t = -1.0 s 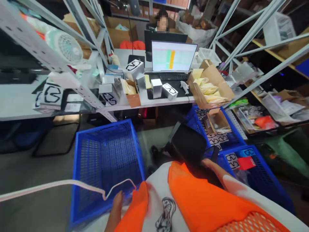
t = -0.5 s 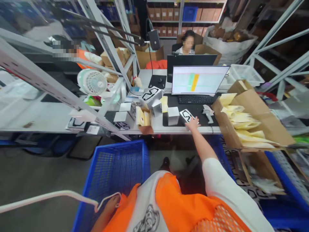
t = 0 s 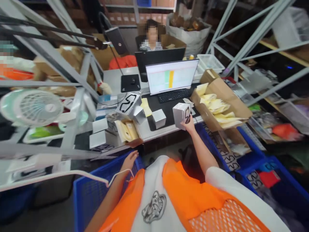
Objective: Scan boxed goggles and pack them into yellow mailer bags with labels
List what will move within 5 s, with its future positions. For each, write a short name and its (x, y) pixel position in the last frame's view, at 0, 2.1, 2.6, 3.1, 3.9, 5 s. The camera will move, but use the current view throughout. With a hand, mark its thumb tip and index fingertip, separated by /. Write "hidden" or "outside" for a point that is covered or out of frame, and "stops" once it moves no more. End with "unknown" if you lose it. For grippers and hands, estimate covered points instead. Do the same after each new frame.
silver box lid with goggles print: (182, 115) hidden (176, 108) (180, 109) hidden hidden
plain silver box base: (159, 119) (169, 105) (162, 114) hidden hidden hidden
left hand: (138, 153)/(138, 152) (170, 112)/(168, 96) (164, 117)/(159, 109) (174, 113)/(171, 106) (202, 86)/(199, 88) (201, 90)/(198, 91)

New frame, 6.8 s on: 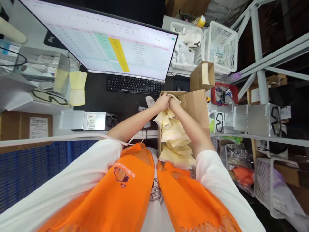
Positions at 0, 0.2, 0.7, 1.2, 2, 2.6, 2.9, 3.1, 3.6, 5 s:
white printed label: hidden hidden (140, 134) (86, 174) (48, 181) (49, 185) (60, 179) (71, 176) (87, 176) (147, 112)
left hand: (166, 102)/(170, 98) (165, 100)/(169, 98) (141, 129)/(150, 128) (88, 173)/(100, 173) (47, 185)/(64, 177) (48, 191)/(62, 181) (52, 188)/(70, 176) (65, 182)/(75, 176) (76, 181)/(74, 181) (143, 117)/(146, 113)
right hand: (169, 102)/(169, 102) (175, 108)/(173, 107) (142, 151)/(143, 136) (84, 170)/(102, 166) (25, 194)/(54, 187) (27, 205)/(46, 197) (51, 193)/(56, 192) (67, 186)/(72, 185) (90, 180)/(101, 181) (167, 170)/(166, 171)

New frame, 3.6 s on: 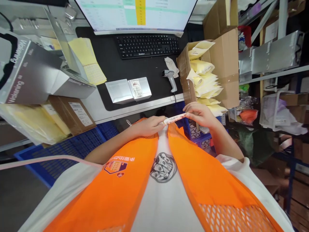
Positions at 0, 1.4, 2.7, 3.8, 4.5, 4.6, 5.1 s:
white printed label: (174, 119) (190, 63) (178, 100) (98, 118) (129, 128) (128, 126) (126, 112)
left hand: (166, 125)/(161, 128) (189, 67)/(187, 66) (175, 101)/(173, 107) (84, 119)/(93, 117) (119, 130)/(124, 127) (106, 128)/(113, 125) (115, 120)/(118, 119)
right hand: (185, 116)/(187, 118) (215, 110)/(212, 113) (185, 97)/(183, 101) (145, 116)/(146, 119) (132, 137)/(140, 136) (138, 132)/(146, 132) (104, 127)/(96, 115)

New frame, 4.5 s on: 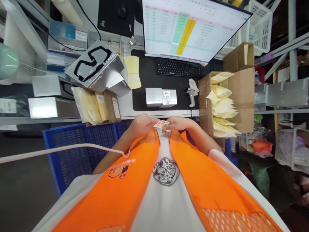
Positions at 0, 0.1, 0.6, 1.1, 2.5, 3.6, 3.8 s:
white printed label: (162, 124) (160, 122) (165, 110) (165, 118) (155, 117) (163, 114) (164, 116)
left hand: (156, 122)/(157, 122) (148, 118)/(150, 119) (157, 113)/(154, 115) (162, 124)/(160, 132) (147, 116)/(149, 117) (153, 118)/(153, 119) (154, 121)/(154, 121)
right hand: (163, 131)/(166, 134) (167, 129)/(170, 132) (153, 116)/(142, 108) (163, 113)/(154, 110) (164, 118)/(159, 117) (170, 108)/(168, 109) (170, 109)/(168, 110)

